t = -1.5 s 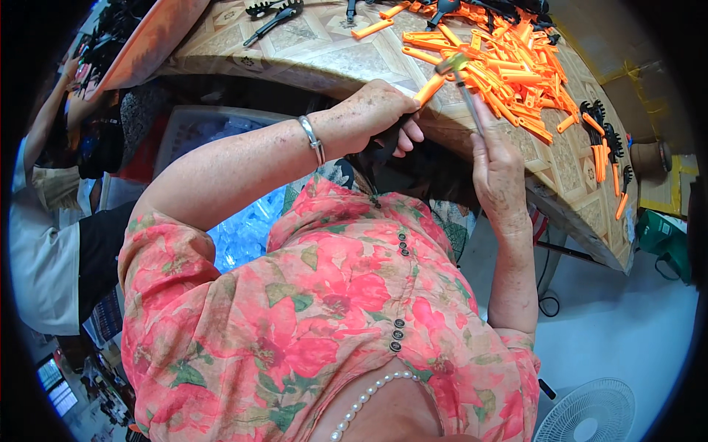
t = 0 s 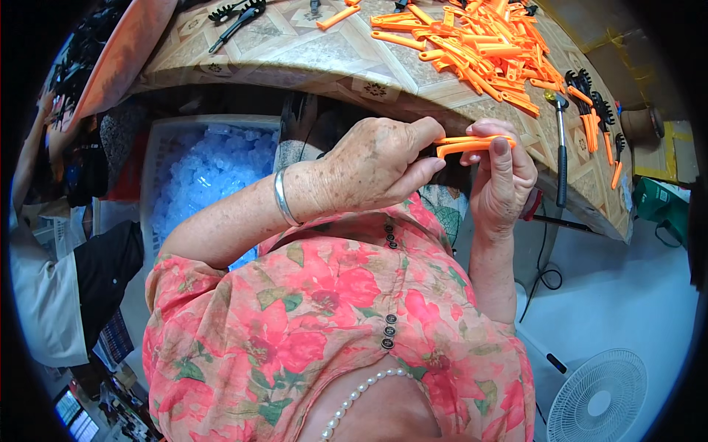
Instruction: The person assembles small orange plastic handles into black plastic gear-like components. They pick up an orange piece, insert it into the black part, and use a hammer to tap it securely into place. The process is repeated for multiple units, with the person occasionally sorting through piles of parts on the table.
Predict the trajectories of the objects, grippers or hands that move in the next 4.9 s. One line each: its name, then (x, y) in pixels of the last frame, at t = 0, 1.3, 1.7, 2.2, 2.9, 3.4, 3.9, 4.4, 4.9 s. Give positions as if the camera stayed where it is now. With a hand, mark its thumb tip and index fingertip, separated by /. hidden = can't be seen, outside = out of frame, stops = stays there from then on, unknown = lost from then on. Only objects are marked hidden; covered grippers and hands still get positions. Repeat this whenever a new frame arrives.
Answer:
black plastic pasta spoon head: hidden hidden (336, 143) (336, 152) (332, 161) hidden hidden hidden (359, 139)
orange plastic handle: (473, 144) (414, 120) (396, 108) (404, 139) (399, 144) (414, 150) (418, 151) (410, 144) (401, 75)
left hand: (434, 165)/(436, 140) (389, 131)/(395, 136) (380, 116)/(387, 123) (383, 145)/(385, 156) (378, 150)/(380, 158) (386, 155)/(379, 143) (386, 158)/(384, 144) (398, 153)/(394, 139) (391, 96)/(393, 105)
right hand: (500, 139)/(477, 127) (419, 116)/(417, 107) (399, 115)/(390, 98) (412, 146)/(399, 129) (412, 149)/(394, 131) (410, 153)/(404, 131) (403, 153)/(402, 148) (409, 148)/(416, 138) (562, 143)/(572, 132)

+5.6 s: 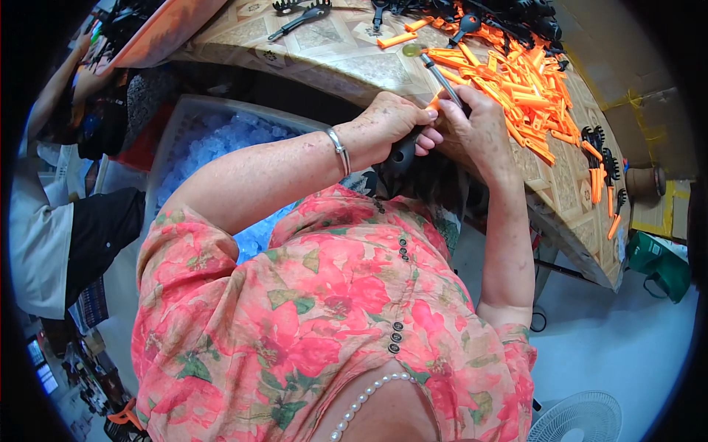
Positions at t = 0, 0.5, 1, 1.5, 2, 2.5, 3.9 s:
small hammer with black grip: (448, 88) (439, 89) (438, 90) (467, 128) (474, 129) (468, 128) (454, 124)
black plastic pasta spoon head: (404, 151) (400, 147) (399, 142) (394, 142) (397, 141) (399, 140) (389, 151)
orange plastic handle: (435, 104) (429, 108) (427, 109) (430, 104) (433, 101) (430, 102) (416, 95)
left hand: (436, 113)/(438, 125) (421, 117)/(427, 121) (419, 115)/(426, 119) (417, 113)/(424, 117) (418, 113)/(425, 117) (418, 113)/(424, 119) (401, 125)/(409, 121)
right hand: (445, 105)/(447, 101) (434, 96)/(439, 97) (434, 99)/(439, 98) (471, 145)/(467, 119) (473, 151)/(470, 122) (473, 141)/(472, 115) (456, 140)/(455, 117)

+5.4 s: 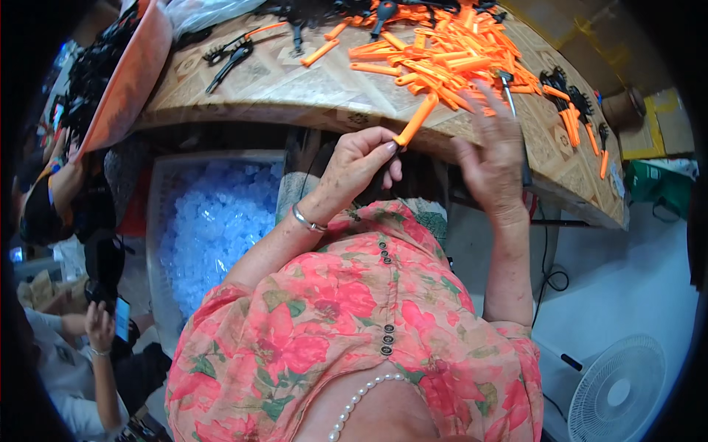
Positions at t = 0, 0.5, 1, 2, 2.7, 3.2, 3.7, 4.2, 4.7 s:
orange plastic handle: (418, 118) (541, 130) (565, 113) hidden hidden hidden hidden hidden hidden
orange plastic handle half: (320, 52) (320, 52) (327, 52) (341, 51) (317, 71) (327, 53) stops
left hand: (394, 146)/(403, 150) (360, 119)/(381, 127) (333, 72)/(321, 49) (324, 70)/(335, 61) (299, 85)/(303, 70) (342, 74)/(332, 46) (314, 53)/(305, 28) outside outside
right hand: (467, 138)/(467, 97) (536, 138)/(537, 131) (552, 123)/(570, 108) (396, 43)/(389, 23) (358, 34)/(363, 26) (380, 45)/(377, 37) (495, 42)/(437, 107) unknown

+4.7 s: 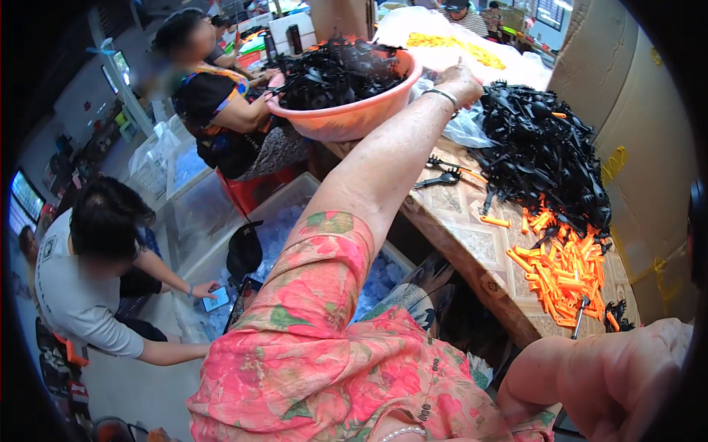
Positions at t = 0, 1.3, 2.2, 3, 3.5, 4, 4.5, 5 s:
orange plastic handle half: (496, 221) (496, 221) (480, 207) (442, 178) (445, 184) (467, 195) (497, 220) (509, 232)
left hand: (475, 92)/(465, 72) (481, 215)/(482, 191) (473, 194)/(481, 199) (435, 170)/(443, 174) (441, 177)/(452, 180) (462, 191)/(474, 195) (483, 228)/(488, 213) (498, 234)/(496, 228)

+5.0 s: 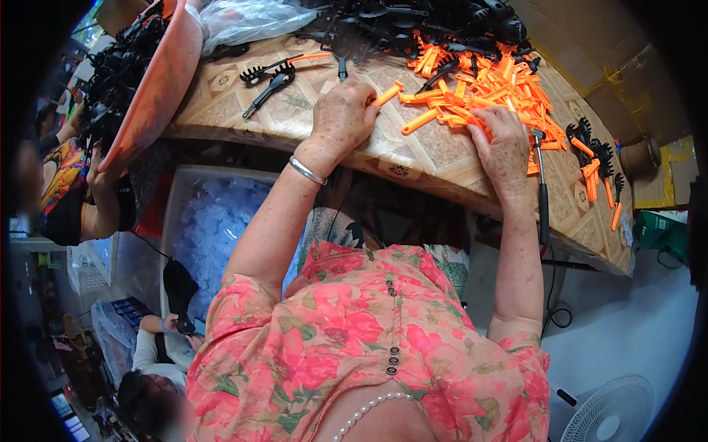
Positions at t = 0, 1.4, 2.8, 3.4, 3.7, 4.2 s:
black plastic pasta spoon head: (342, 60) (365, 68) (453, 125) (445, 149) (416, 110) (401, 108)
left hand: (375, 105)/(370, 99) (351, 101)/(356, 90) (399, 141)/(416, 133) (406, 143)/(421, 136) (390, 140)/(407, 129) (396, 142)/(409, 130)
right hand: (472, 126)/(478, 114) (474, 131)/(478, 113) (484, 116)/(473, 84) (468, 148)/(460, 127) (489, 122)/(497, 105) (497, 112)/(500, 106)

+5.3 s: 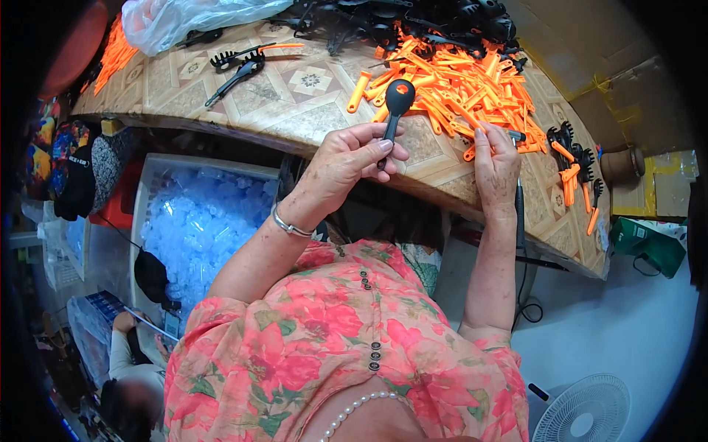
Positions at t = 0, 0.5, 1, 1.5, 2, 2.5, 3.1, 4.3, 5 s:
black plastic pasta spoon head: (395, 110) (391, 108) (388, 109) (387, 104) (384, 99) (373, 112) (369, 127) (368, 142) (371, 144)
orange plastic handle half: hidden hidden hidden hidden (438, 125) (415, 166) (420, 185) (412, 190) hidden
left hand: (389, 143)/(401, 131) (387, 145)/(396, 130) (384, 146)/(395, 130) (395, 147)/(402, 138) (403, 146)/(405, 141) (400, 156)/(401, 144) (397, 161)/(404, 162) (398, 174)/(406, 177) (409, 180)/(412, 179)
right hand: (480, 131)/(478, 123) (470, 108)/(472, 95) (455, 125)/(462, 121) (477, 128)/(483, 111) (440, 148)/(436, 126) (417, 170)/(419, 146) (415, 186)/(416, 164) (409, 189)/(409, 190) (410, 183)/(414, 191)

